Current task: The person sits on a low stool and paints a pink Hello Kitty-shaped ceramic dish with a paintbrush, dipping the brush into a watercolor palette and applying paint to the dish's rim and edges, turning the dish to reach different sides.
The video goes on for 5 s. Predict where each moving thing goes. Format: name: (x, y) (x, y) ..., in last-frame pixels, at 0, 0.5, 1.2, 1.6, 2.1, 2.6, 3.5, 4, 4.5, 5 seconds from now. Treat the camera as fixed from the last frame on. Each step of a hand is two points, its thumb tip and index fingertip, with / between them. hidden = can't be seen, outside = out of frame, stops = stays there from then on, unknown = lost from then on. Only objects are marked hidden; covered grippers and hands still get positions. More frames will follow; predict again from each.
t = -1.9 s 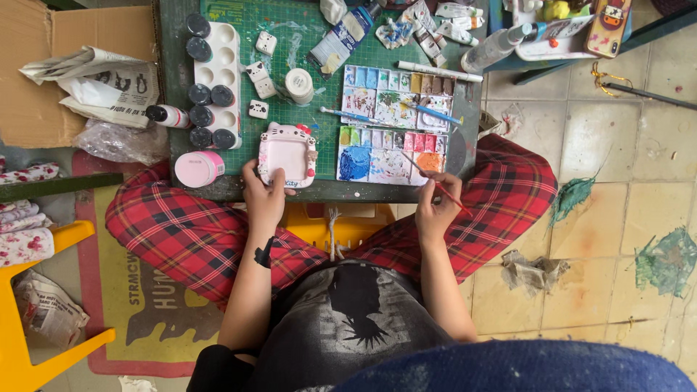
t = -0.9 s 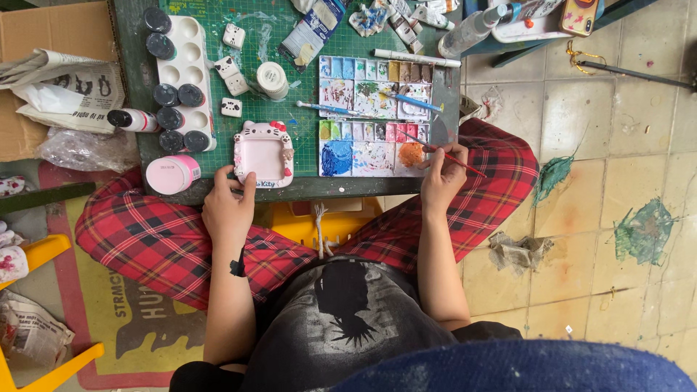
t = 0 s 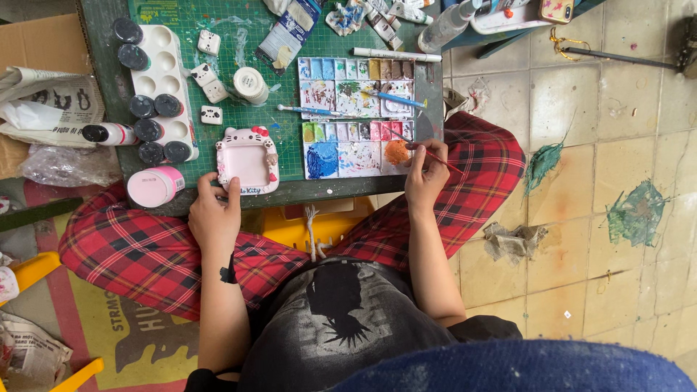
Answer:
red-handled paintbrush: (429, 155) (422, 155) (400, 165) (399, 167) (396, 171) (395, 170) (398, 168) (399, 168) (396, 169) (397, 163)
right hand: (422, 146)/(420, 147) (429, 151)/(426, 149) (397, 160)/(396, 160) (393, 161)/(394, 160) (393, 166)/(393, 164) (392, 167)/(393, 163) (393, 160)/(393, 160) (392, 163)/(393, 162) (392, 162)/(392, 161) (394, 157)/(391, 158)

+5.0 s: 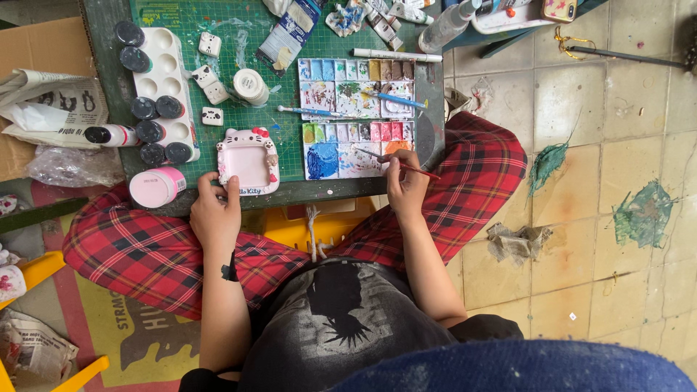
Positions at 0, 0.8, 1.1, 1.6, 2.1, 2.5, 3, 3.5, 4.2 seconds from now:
left hand: (235, 179)/(217, 177) (233, 180)/(217, 177) (233, 180)/(217, 177) (233, 180)/(217, 176) (234, 178)/(217, 175) (232, 178)/(217, 175) (235, 172)/(228, 175) (229, 179)/(224, 165) (226, 193)/(210, 170)

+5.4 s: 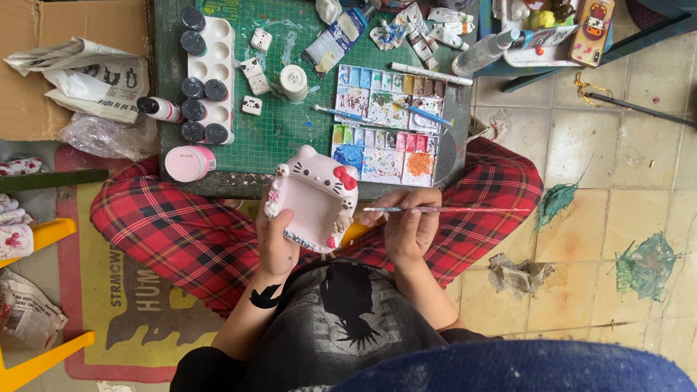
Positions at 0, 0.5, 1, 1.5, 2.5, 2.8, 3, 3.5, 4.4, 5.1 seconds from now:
pink Hello Kitty ceramic dish: (310, 200) (315, 206) (258, 188) (263, 189) (292, 198) (307, 205) (312, 209) stops
red-handled paintbrush: (446, 210) (451, 213) (426, 170) (414, 178) (430, 203) (443, 223) (450, 224) (460, 241) (458, 230) (459, 235)
left hand: (286, 213)/(287, 178) (289, 217)/(293, 185) (236, 206)/(241, 177) (243, 208)/(249, 181) (267, 215)/(264, 184) (280, 221)/(280, 186) (284, 221)/(286, 186) (284, 227)/(285, 195) stops
right hand: (414, 209)/(410, 204) (411, 210)/(411, 206) (402, 162)/(404, 163) (392, 167)/(395, 164) (403, 201)/(404, 200) (396, 225)/(396, 219) (399, 225)/(400, 218) (394, 234)/(398, 225) (391, 228)/(394, 222) (394, 227)/(397, 221)

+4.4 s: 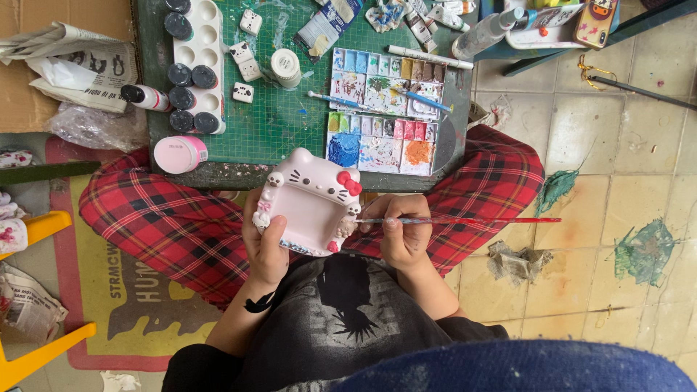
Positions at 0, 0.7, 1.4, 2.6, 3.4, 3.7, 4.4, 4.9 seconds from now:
red-handled paintbrush: (457, 220) (458, 224) (458, 238) (457, 238) (456, 238) (454, 241) stops

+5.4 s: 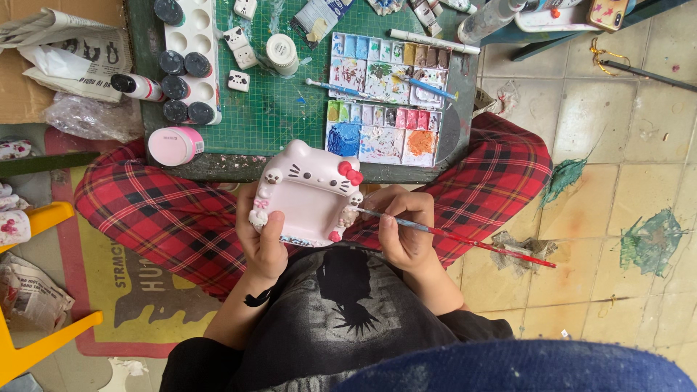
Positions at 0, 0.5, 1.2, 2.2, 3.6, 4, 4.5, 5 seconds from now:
red-handled paintbrush: (454, 236) (458, 228) (452, 213) (456, 224) (449, 237) (449, 238) (445, 219) (447, 230)
left hand: (276, 215)/(272, 187) (275, 212)/(272, 182) (283, 203)/(293, 170) (286, 205)/(297, 172) (287, 206)/(293, 175) (286, 206)/(290, 176) (286, 205)/(296, 177) (288, 205)/(298, 179)
right hand: (384, 215)/(394, 207) (391, 213)/(403, 207) (396, 207)/(403, 200) (388, 218)/(395, 210) (382, 223)/(391, 216) stops

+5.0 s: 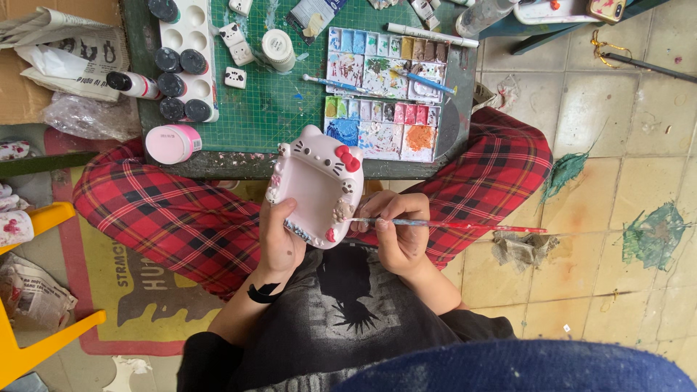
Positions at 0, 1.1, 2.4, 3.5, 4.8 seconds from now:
pink Hello Kitty ceramic dish: (315, 187) (312, 175) (324, 193) (320, 206) (325, 212)
red-handled paintbrush: (446, 224) (474, 199) (429, 159) (423, 195) (416, 200)
left hand: (287, 202)/(297, 176) (295, 199)/(279, 168) (278, 240)/(311, 169) (273, 236)/(316, 174) (288, 249)/(317, 189)
right hand: (380, 218)/(390, 212) (442, 179)/(442, 174) (422, 164)/(402, 161) (360, 188)/(371, 183) (359, 189)/(373, 187)

